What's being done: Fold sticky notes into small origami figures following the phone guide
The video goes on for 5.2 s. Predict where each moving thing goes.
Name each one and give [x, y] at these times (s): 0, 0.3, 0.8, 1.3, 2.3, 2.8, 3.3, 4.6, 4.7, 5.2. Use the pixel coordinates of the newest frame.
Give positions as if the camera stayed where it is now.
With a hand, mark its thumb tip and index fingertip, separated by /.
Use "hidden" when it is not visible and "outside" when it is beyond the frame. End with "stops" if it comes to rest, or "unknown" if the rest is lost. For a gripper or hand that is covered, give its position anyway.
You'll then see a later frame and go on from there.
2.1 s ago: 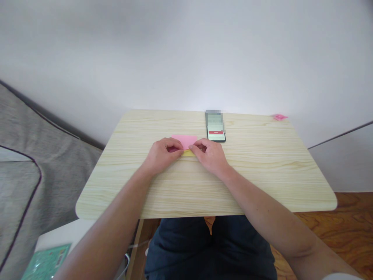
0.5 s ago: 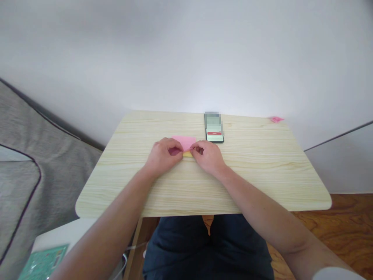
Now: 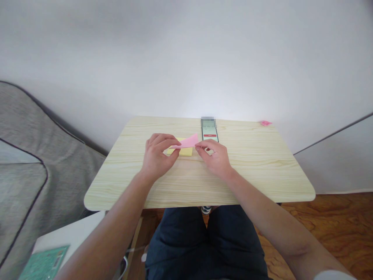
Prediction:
pink sticky note: [187, 142] [209, 169] [216, 179] [216, 181] [214, 177] [213, 182] [211, 181] [210, 177] stops
left hand: [178, 148]/[181, 146] [197, 177]/[202, 177] [206, 188]/[211, 187] [204, 189]/[211, 183] [204, 186]/[209, 180] [205, 185]/[211, 174] [198, 184]/[203, 180] [199, 181]/[199, 174] [200, 181]/[200, 174] [201, 181]/[203, 178]
right hand: [199, 148]/[195, 147] [224, 177]/[219, 175] [234, 185]/[228, 183] [227, 190]/[222, 188] [228, 187]/[224, 185] [220, 197]/[215, 195] [222, 193]/[217, 192] [219, 177]/[217, 169] stops

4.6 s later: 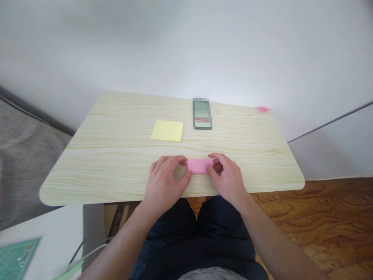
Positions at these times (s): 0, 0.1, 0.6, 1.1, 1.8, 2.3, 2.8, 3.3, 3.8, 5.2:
pink sticky note: [200, 166] [200, 166] [200, 166] [200, 165] [200, 166] [201, 165] [202, 165] [202, 165] [207, 170] [195, 139]
left hand: [187, 171]/[187, 163] [188, 171]/[188, 163] [190, 170]/[192, 167] [189, 170]/[190, 166] [191, 173]/[197, 163] [195, 171]/[200, 163] [195, 171]/[199, 163] [196, 172]/[199, 161] [196, 176]/[200, 174] [195, 129]/[193, 135]
right hand: [210, 166]/[209, 157] [210, 166]/[208, 157] [210, 167]/[210, 155] [210, 167]/[210, 156] [208, 167]/[206, 159] [210, 163]/[206, 159] [210, 163]/[206, 159] [211, 163]/[208, 155] [211, 176]/[211, 163] [202, 132]/[200, 135]

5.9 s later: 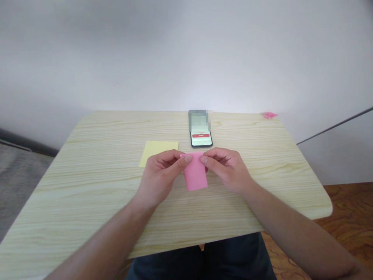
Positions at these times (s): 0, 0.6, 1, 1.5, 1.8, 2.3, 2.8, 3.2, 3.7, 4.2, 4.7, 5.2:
pink sticky note: [195, 172] [194, 171] [195, 170] [193, 169] [192, 166] [194, 162] [196, 157] stops
left hand: [193, 157]/[193, 162] [191, 155]/[191, 162] [192, 155]/[192, 161] [188, 155]/[189, 161] [184, 149]/[188, 158] [188, 153]/[187, 144] [184, 154]/[185, 148] [181, 157]/[189, 153] [179, 158]/[189, 159] [179, 159]/[189, 160] [182, 159]/[187, 154] [183, 157]/[186, 150]
right hand: [202, 160]/[200, 162] [201, 161]/[198, 162] [201, 161]/[198, 162] [201, 166]/[198, 167] [203, 164]/[198, 165] [204, 157]/[205, 161] [210, 151]/[209, 149] [215, 148]/[211, 149] [215, 148]/[211, 149] [216, 148]/[211, 150] [215, 150]/[210, 151] [210, 154]/[207, 148]

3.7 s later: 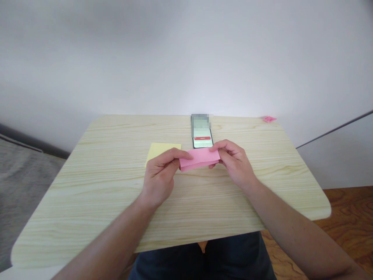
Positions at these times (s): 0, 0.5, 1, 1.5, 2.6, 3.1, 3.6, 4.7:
pink sticky note: [199, 159] [199, 158] [199, 159] [197, 159] [202, 163] [201, 164] [201, 163] [207, 161]
left hand: [182, 159]/[191, 160] [182, 159]/[192, 161] [185, 159]/[189, 156] [186, 158]/[188, 152] [195, 163]/[191, 152] [189, 157]/[188, 155] [185, 159]/[188, 157] [200, 168]/[195, 158]
right hand: [216, 150]/[211, 151] [216, 150]/[211, 152] [215, 151]/[211, 152] [210, 155]/[208, 150] [207, 156]/[209, 157] [209, 157]/[206, 155] [216, 159]/[207, 157] [209, 153]/[210, 155]

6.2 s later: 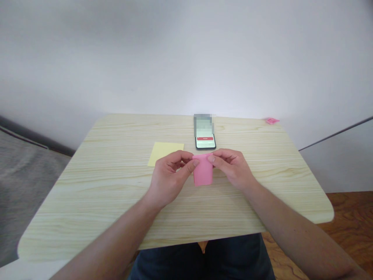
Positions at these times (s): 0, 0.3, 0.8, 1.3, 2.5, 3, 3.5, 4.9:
pink sticky note: [203, 170] [203, 170] [203, 173] [202, 171] [201, 168] [197, 179] [195, 170] [204, 160]
left hand: [200, 163]/[198, 161] [200, 163]/[197, 161] [198, 160]/[197, 164] [196, 156]/[195, 164] [194, 154]/[193, 162] [201, 165]/[198, 167] [194, 156]/[191, 162] [198, 161]/[195, 168]
right hand: [209, 158]/[207, 160] [209, 158]/[208, 161] [208, 159]/[207, 164] [205, 162]/[210, 171] [204, 164]/[211, 178] [201, 179]/[209, 190] [204, 169]/[205, 176] [210, 157]/[210, 164]

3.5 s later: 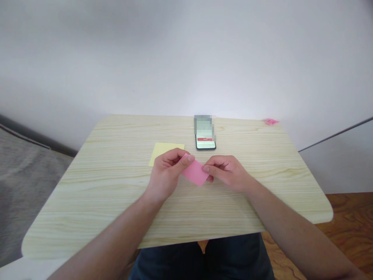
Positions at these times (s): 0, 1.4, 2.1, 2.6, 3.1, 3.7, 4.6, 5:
pink sticky note: [195, 170] [204, 161] [208, 151] [201, 167] [204, 168] [203, 163] [206, 160] [203, 161]
left hand: [195, 156]/[192, 162] [198, 162]/[195, 168] [195, 160]/[195, 170] [192, 159]/[193, 162] [195, 163]/[194, 161] [197, 165]/[196, 164] [196, 164]/[199, 158] [195, 163]/[197, 161]
right hand: [204, 169]/[205, 176] [210, 157]/[210, 164] [214, 151]/[212, 156] [204, 173]/[201, 174] [207, 166]/[205, 166] [211, 163]/[206, 159] [216, 164]/[212, 164] [212, 162]/[210, 157]

